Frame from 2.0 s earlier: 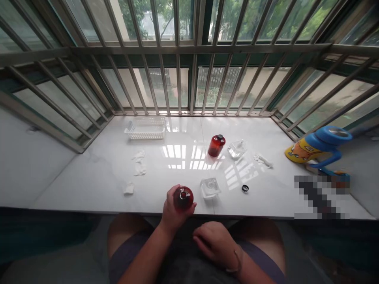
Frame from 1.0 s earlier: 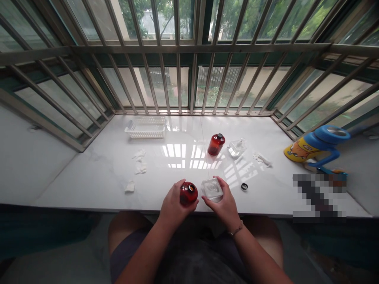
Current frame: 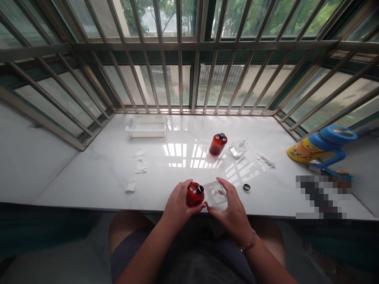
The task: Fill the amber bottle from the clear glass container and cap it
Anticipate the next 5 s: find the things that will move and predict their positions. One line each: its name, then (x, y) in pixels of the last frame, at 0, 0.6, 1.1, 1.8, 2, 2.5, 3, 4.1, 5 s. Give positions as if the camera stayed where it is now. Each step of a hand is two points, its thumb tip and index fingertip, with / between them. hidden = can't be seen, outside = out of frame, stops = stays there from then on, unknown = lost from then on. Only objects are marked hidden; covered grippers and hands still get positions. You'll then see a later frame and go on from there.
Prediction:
right hand: (211, 202)/(218, 179) (212, 200)/(218, 177) (215, 198)/(216, 175) (217, 196)/(214, 175) (216, 195)/(214, 175) (216, 195)/(212, 175) (217, 195)/(209, 175) stops

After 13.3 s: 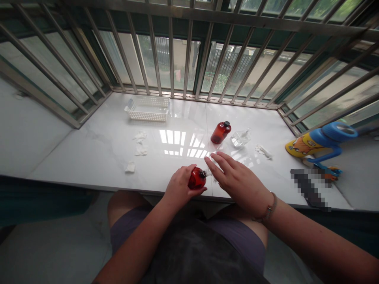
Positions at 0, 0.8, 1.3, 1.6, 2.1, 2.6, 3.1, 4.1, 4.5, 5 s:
right hand: (221, 173)/(206, 161) (220, 173)/(205, 161) (218, 172)/(205, 161) (219, 172)/(204, 161) (218, 172)/(204, 161) (216, 172)/(203, 161) (215, 172)/(202, 161) (212, 173)/(200, 161) stops

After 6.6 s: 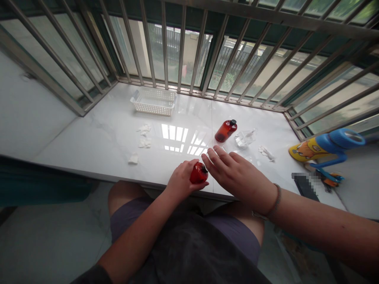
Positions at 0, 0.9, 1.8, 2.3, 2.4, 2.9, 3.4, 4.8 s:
amber bottle: (199, 174) (199, 173) (197, 172) (183, 169) (173, 167) (166, 168) (183, 165) (183, 165)
clear square glass container: hidden hidden (220, 170) (249, 178) (251, 182) (234, 180) (232, 176) (232, 176)
black bottle cap: hidden hidden hidden hidden hidden (249, 173) (248, 174) (237, 173)
left hand: (207, 184)/(200, 161) (207, 184)/(200, 162) (205, 183)/(197, 160) (191, 174)/(181, 157) (181, 169)/(171, 155) (177, 171)/(164, 155) (194, 170)/(181, 155) (215, 199)/(229, 181)
right hand: (215, 170)/(203, 158) (215, 170)/(204, 157) (221, 176)/(218, 154) (237, 184)/(251, 169) (239, 187)/(252, 173) (224, 185)/(236, 171) (244, 177)/(248, 170) (234, 176)/(232, 171)

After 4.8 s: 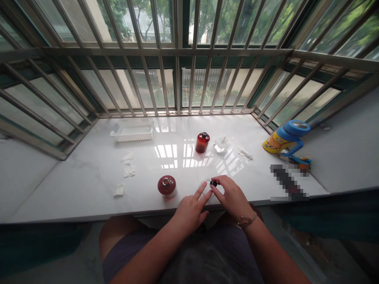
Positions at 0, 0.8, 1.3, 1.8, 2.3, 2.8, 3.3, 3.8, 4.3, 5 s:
black bottle cap: (214, 183) (212, 183) (189, 182) (166, 183) (163, 185) (163, 185) (163, 185) stops
right hand: (213, 186)/(211, 181) (214, 187)/(209, 179) (191, 185)/(189, 178) (168, 188)/(165, 183) (164, 187)/(160, 184) (165, 188)/(158, 184) (166, 194)/(169, 177) (168, 192)/(171, 177) (165, 188)/(160, 180) (162, 189)/(163, 179)

